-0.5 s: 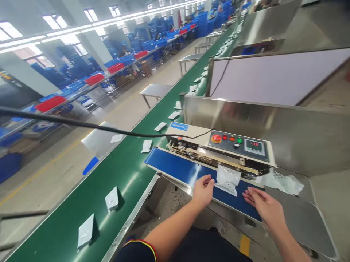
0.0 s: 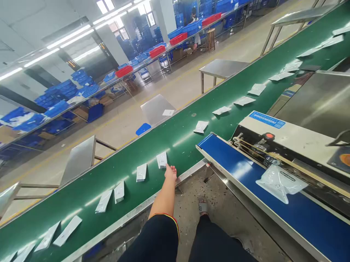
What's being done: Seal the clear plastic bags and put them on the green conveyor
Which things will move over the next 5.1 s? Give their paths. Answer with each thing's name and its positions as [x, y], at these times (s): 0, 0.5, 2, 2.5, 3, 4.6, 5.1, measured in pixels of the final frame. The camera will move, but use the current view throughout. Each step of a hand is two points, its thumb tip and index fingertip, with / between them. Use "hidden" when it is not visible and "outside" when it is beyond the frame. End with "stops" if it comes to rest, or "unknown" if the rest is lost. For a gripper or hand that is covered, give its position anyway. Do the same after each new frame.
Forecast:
clear plastic bag with white contents: [162, 160] [188, 161] outside [206, 126] stops
clear plastic bag with white contents: [142, 172] [142, 172] [142, 172] [142, 172] [188, 153] outside [205, 129]
left hand: [167, 163]/[170, 165] [184, 162]/[182, 165] [321, 205]/[316, 210] [173, 160]/[175, 162] [181, 155]/[180, 159] [339, 217]/[329, 218] [171, 166]/[176, 167]

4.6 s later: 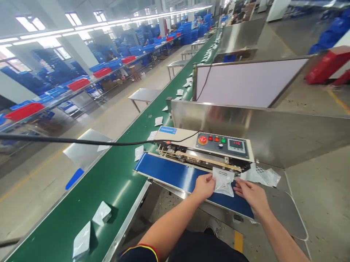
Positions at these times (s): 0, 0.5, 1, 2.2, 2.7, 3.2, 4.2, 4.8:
clear plastic bag with white contents: [223, 181] [160, 125] stops
clear plastic bag with white contents: [102, 213] [102, 213] [128, 189] [243, 184] [148, 136] stops
clear plastic bag with white contents: [82, 241] [82, 241] [82, 241] [82, 241] [82, 241] [112, 191] [255, 197] [228, 182]
left hand: [216, 178]/[216, 181] [119, 212]/[126, 209] [128, 191]/[128, 193] [234, 173]/[232, 180] [136, 188]/[142, 191] [117, 190]/[115, 194] [238, 183]/[239, 191] [220, 172]/[219, 175]

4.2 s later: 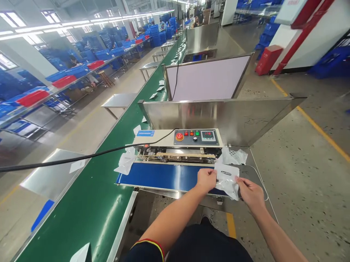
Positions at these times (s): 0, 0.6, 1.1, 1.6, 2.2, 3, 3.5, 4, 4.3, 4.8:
clear plastic bag with white contents: [227, 180] [206, 172] [117, 166] stops
clear plastic bag with white contents: [81, 255] [81, 255] [81, 255] [106, 216] [205, 184] [119, 166] stops
clear plastic bag with white contents: outside outside outside outside outside outside outside [114, 212] [178, 210] [230, 173]
left hand: [216, 171]/[218, 178] [200, 165]/[200, 168] [110, 227]/[117, 225] [110, 221]/[111, 227] [202, 178]/[204, 182] [183, 173]/[184, 174] [96, 232]/[101, 230] [119, 213]/[116, 221] [176, 199]/[175, 201] [219, 167]/[219, 176]
right hand: [232, 176]/[232, 180] [216, 167]/[217, 170] unknown

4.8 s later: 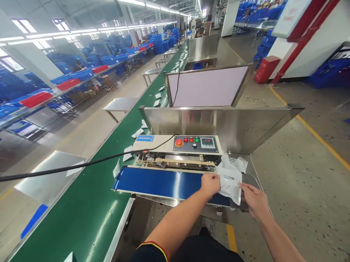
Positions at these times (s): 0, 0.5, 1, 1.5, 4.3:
clear plastic bag with white contents: [230, 182] [209, 180] [189, 177] stops
clear plastic bag with white contents: outside outside outside [81, 231] [142, 173]
clear plastic bag with white contents: outside outside outside outside [91, 215]
left hand: [219, 175]/[219, 185] [199, 173]/[201, 179] [102, 241]/[109, 237] [91, 231]/[92, 234] [93, 224]/[88, 234]
right hand: [236, 182]/[236, 185] [213, 175]/[215, 176] unknown

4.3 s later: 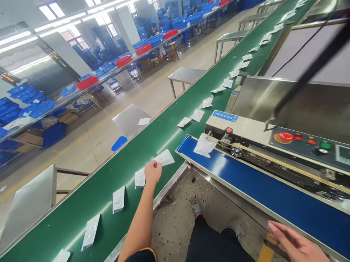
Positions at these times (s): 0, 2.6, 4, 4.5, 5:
clear plastic bag with white contents: [164, 157] [178, 131] stops
clear plastic bag with white contents: [140, 178] [161, 154] [300, 196] [263, 177] [263, 177]
clear plastic bag with white contents: [119, 199] [119, 199] [119, 199] [119, 199] [161, 157]
left hand: [158, 164]/[156, 168] [158, 156]/[158, 158] [296, 181]/[292, 186] [162, 158]/[167, 158] [160, 156]/[158, 160]
right hand: [270, 222]/[265, 223] [261, 215]/[259, 215] [340, 201]/[328, 201] unknown

